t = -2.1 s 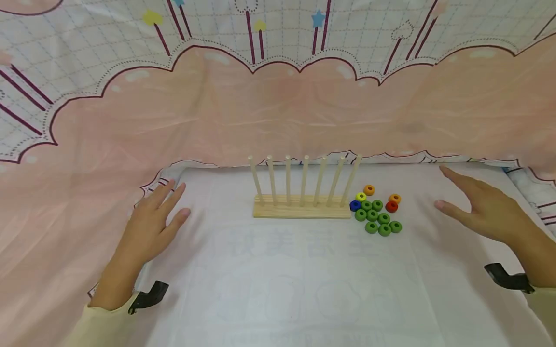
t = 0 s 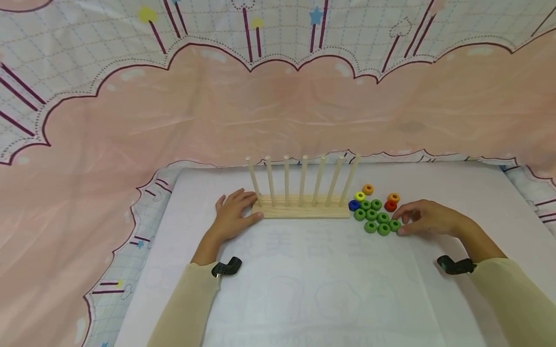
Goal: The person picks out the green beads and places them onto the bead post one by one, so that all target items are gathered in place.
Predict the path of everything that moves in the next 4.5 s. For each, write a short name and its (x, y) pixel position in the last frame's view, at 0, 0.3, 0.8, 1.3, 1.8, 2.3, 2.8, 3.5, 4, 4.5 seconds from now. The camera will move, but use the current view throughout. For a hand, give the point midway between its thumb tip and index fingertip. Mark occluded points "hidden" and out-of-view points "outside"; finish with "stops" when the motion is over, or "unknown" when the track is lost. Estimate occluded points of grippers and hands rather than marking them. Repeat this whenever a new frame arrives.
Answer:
green bead: (395, 226) (395, 226) (398, 222) (398, 205) (392, 189) (385, 170) (375, 155) (343, 148) (317, 149) (303, 155)
right hand: (390, 227) (390, 227) (393, 223) (393, 208) (387, 192) (380, 172) (367, 158) (336, 150) (311, 152) (298, 159)

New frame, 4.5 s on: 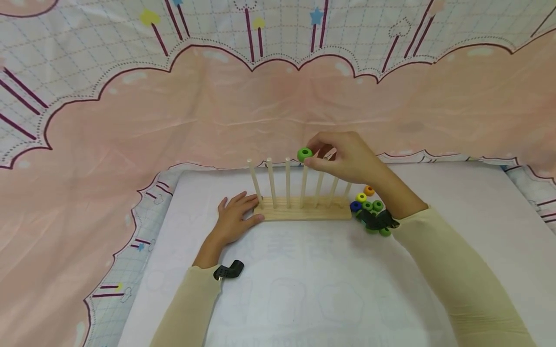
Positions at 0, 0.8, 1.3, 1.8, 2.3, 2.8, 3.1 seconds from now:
green bead: (305, 155) (306, 160) (306, 161) (301, 205) stops
right hand: (300, 160) (302, 164) (302, 164) (302, 165) (303, 163) (325, 143) (354, 141)

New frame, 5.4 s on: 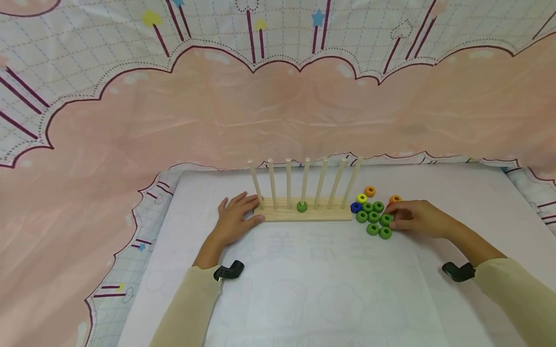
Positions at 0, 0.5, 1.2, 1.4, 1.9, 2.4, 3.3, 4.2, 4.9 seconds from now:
green bead: (386, 220) (386, 218) (387, 208) (388, 206) (387, 193) (383, 171) (338, 149) (308, 157) (307, 162)
right hand: (381, 221) (383, 218) (383, 211) (383, 209) (383, 196) (378, 173) (332, 150) (303, 160) (302, 164)

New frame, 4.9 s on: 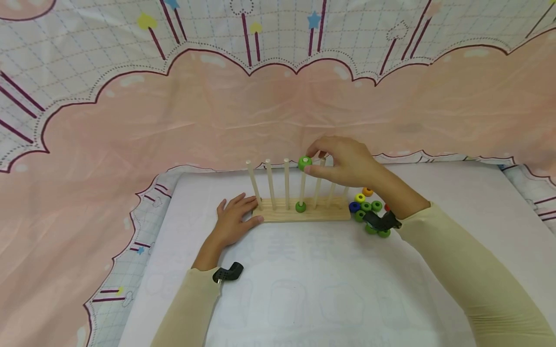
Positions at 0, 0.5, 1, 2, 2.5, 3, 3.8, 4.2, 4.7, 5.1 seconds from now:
green bead: (305, 164) (304, 165) (301, 202) stops
right hand: (300, 165) (301, 166) (301, 164) (345, 137) (363, 167) (368, 192) (370, 206) (371, 205) (373, 203) (374, 197)

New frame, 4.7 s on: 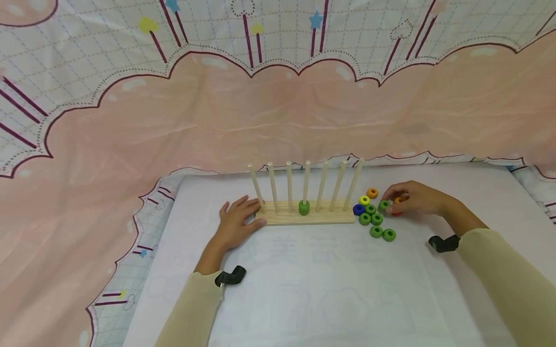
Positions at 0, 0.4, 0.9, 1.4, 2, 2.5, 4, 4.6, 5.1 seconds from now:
green bead: (384, 206) (385, 199) (383, 182) (376, 170) (371, 149) (341, 148) (310, 158) stops
right hand: (378, 206) (378, 199) (376, 182) (369, 169) (363, 148) (334, 147) (303, 161) (302, 164) (302, 166)

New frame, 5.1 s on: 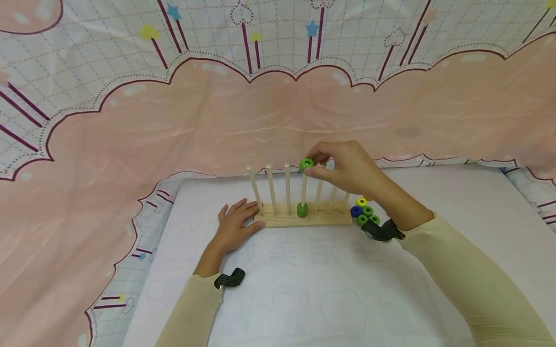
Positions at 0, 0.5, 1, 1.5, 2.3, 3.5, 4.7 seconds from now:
green bead: (307, 165) (306, 166) (302, 203) stops
right hand: (300, 169) (300, 170) (302, 167) (313, 161) (365, 188) (368, 222) (370, 214)

